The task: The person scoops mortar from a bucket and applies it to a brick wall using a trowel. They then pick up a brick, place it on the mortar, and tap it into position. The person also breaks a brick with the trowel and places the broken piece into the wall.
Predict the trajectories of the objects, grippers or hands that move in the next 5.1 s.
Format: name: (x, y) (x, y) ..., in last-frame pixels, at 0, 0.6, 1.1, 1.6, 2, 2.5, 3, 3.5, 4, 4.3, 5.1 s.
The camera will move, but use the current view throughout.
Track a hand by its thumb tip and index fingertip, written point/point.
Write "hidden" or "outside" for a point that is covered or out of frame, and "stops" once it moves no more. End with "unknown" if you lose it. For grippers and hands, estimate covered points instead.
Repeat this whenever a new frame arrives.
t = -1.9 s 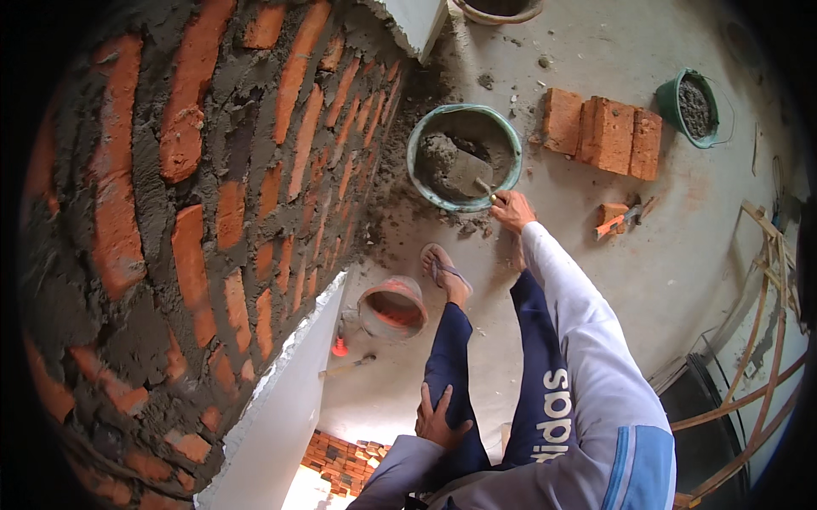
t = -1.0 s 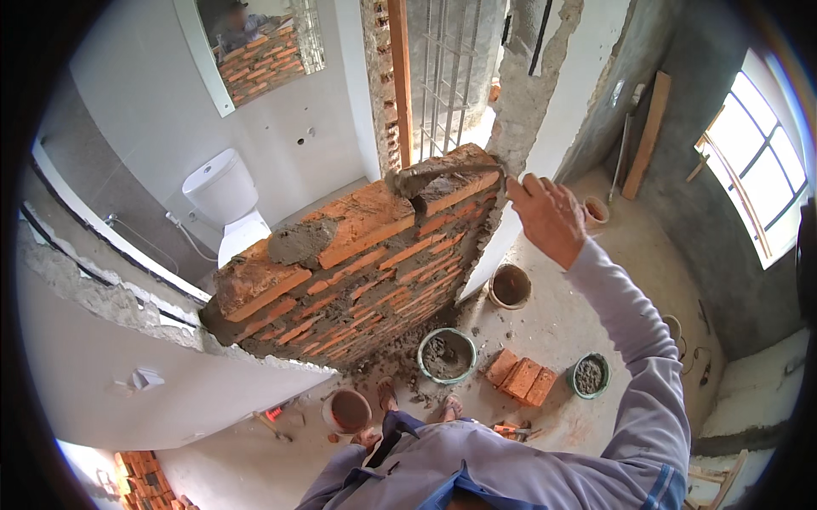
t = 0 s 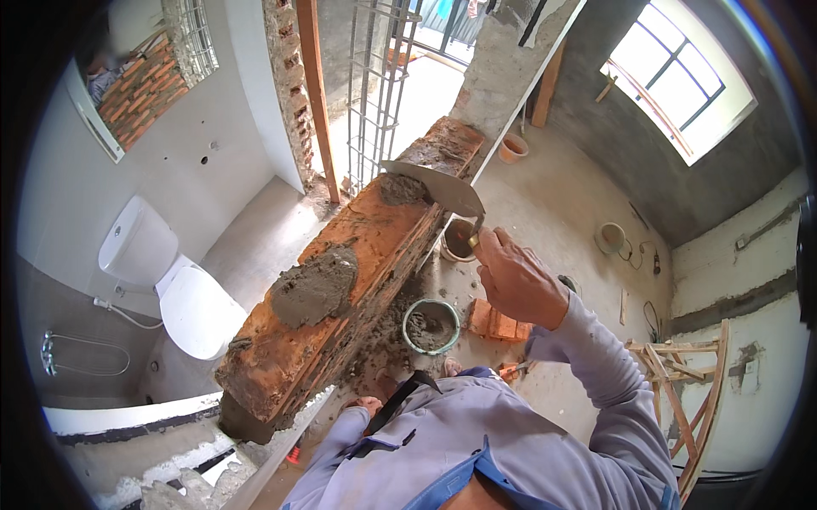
metal masonry trowel with wooden handle: (454, 196) (457, 177) (456, 168) (465, 180) (443, 212) (512, 145) (451, 90) (473, 112) (492, 325) (457, 332) (428, 335)
left hand: (379, 401)/(379, 401) (373, 401)/(372, 402) (373, 407)/(372, 408) (373, 400)/(373, 401) (375, 403)/(374, 405) (459, 346)/(455, 332) (427, 199)/(394, 162) (426, 194)/(386, 148) (435, 399)/(421, 386) (438, 462)/(404, 444) (430, 461)/(409, 439)
right hand: (488, 268)/(485, 245) (489, 259)/(494, 246) (495, 252)/(488, 222) (496, 249)/(495, 232) (490, 227)/(483, 250) (548, 195)/(554, 194) (488, 131)/(492, 134) (502, 140)/(505, 139) (500, 348)/(501, 346) (466, 344)/(466, 345) (431, 353)/(435, 353)

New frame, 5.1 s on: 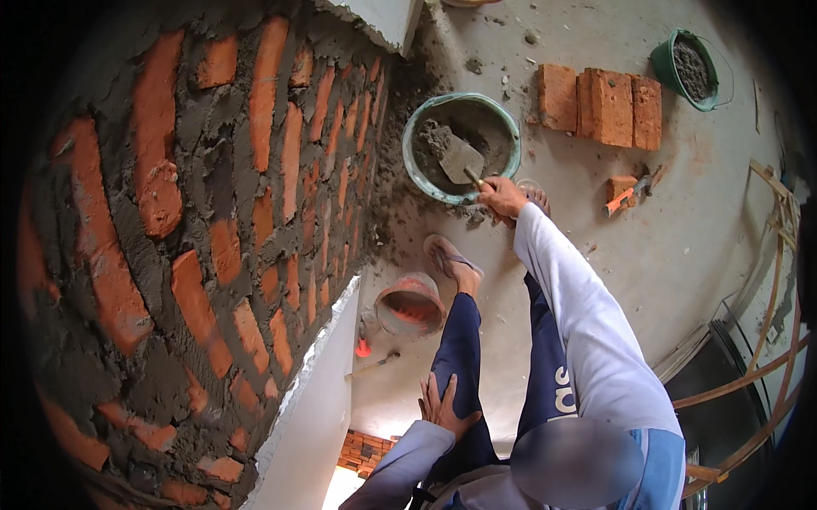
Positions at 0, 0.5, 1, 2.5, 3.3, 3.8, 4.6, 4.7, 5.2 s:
metal masonry trowel with wooden handle: (465, 164) (571, 299) hidden hidden (516, 163) (476, 164) (518, 321) hidden hidden
left hand: (478, 414)/(451, 376) (445, 382)/(419, 355) (401, 357)/(393, 343) (396, 319)/(406, 311) (483, 401)/(458, 365) (462, 404)/(443, 370) (427, 365)/(411, 338) (406, 345)/(392, 324) (385, 349)/(382, 336)
right hand: (478, 199)/(485, 198) (627, 393)/(646, 385) unknown

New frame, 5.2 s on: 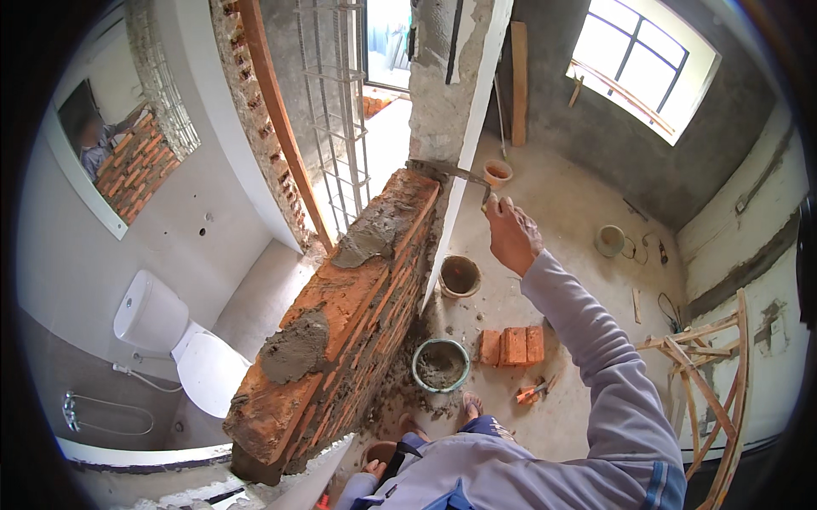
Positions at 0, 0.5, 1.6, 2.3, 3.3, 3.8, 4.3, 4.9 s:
metal masonry trowel with wooden handle: (460, 175) (449, 194) (391, 162) (368, 178) (342, 201) (485, 338) (504, 402) (457, 386)
left hand: (382, 460)/(376, 458) (381, 449)/(378, 454) (411, 484)/(411, 484) (415, 491)/(416, 494) (423, 467)/(419, 465) (494, 479)/(464, 485) (493, 507)/(482, 502) outside
right hand: (497, 226)/(498, 208) (483, 204)/(490, 219) (433, 156)/(428, 156) (401, 156)/(395, 159) (438, 193)/(390, 172) (513, 346)/(509, 341) (520, 419)/(524, 417) (485, 395)/(486, 392)

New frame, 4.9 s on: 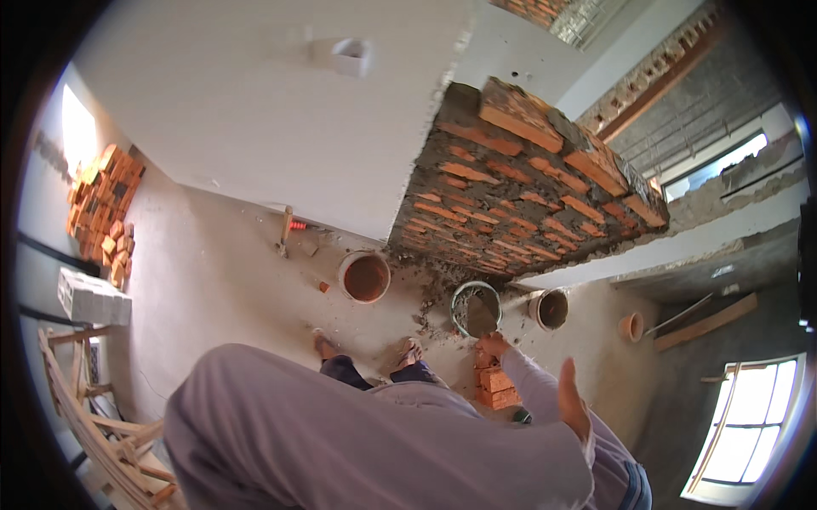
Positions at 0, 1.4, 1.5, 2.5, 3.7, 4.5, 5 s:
metal masonry trowel with wooden handle: (481, 319) (127, 228) (123, 227) (123, 264) (122, 230) (160, 300) (173, 371)
broken red brick piece: hidden (115, 266) (115, 266) (115, 266) (78, 248) (114, 219) (199, 315)
left hand: (459, 448)/(476, 413) (168, 381)/(174, 384) (162, 375)/(168, 377) (122, 281)/(124, 284) (79, 255)/(88, 255) (118, 211)/(124, 223) (217, 305)/(212, 328)
right hand: (477, 348)/(479, 349) (136, 239)/(138, 235) (130, 238)/(132, 235) (116, 263)/(121, 261) (117, 241)/(121, 239) (138, 313)/(143, 320) (146, 349)/(151, 362)

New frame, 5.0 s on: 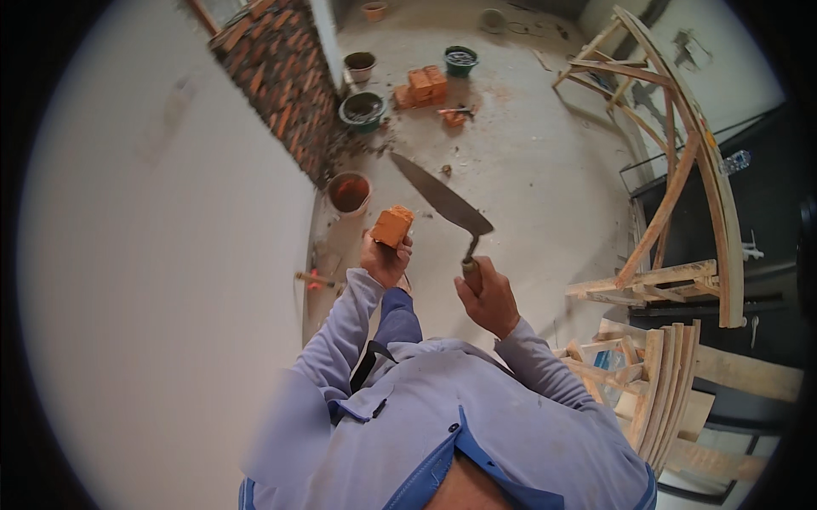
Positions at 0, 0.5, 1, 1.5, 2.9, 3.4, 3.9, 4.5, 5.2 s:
metal masonry trowel with wooden handle: (457, 210) (456, 66) (495, 19) (470, 31) (475, 1) (462, 5) outside (471, 3) (474, 3)
broken red brick piece: (392, 227) (422, 93) (441, 60) (451, 48) (460, 13) (441, 18) (446, 18) (449, 20) (453, 24)
left hand: (380, 225)/(405, 224) (413, 99)/(432, 101) (429, 66)/(447, 68) (442, 55)/(458, 58) (443, 12)/(460, 24) (438, 26)/(437, 35) (443, 25)/(440, 35) (448, 29)/(446, 36) (449, 32)/(447, 39)
right hand: (458, 280)/(470, 264) (462, 113)/(473, 104) (493, 57)/(498, 51) (493, 56)/(495, 51) (472, 25)/(472, 25) (477, 27)/(483, 22) (480, 20)/(485, 17) (485, 25)/(488, 22) (486, 26)/(490, 22)

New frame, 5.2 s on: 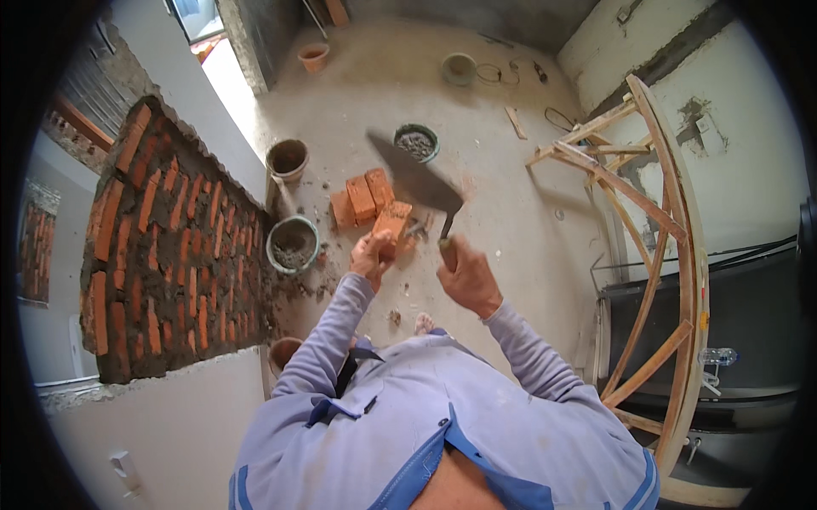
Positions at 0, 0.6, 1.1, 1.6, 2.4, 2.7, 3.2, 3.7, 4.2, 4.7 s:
metal masonry trowel with wooden handle: (429, 187) (416, 206) (491, 161) (406, 219) (403, 230) (405, 228) (463, 178) (403, 218) (412, 210) (414, 215)
broken red brick piece: (389, 224) (386, 231) (378, 229) (376, 242) (377, 255) (379, 249) (374, 244) (380, 238) (380, 239) (385, 246)
left hand: (385, 231)/(383, 235) (384, 232)/(384, 233) (368, 232)/(372, 232) (364, 247)/(368, 250) (366, 257)/(369, 258) (367, 253)/(370, 253) (366, 249)/(370, 248) (370, 242)/(373, 243) (370, 247)/(375, 247) (374, 249)/(377, 251)
right hand: (445, 258)/(454, 250) (440, 263)/(445, 253) (444, 251)/(454, 240) (432, 280)/(438, 273) (428, 289)/(433, 282) (431, 288)/(433, 279) (433, 272)/(441, 265) (438, 277)/(442, 270) stops

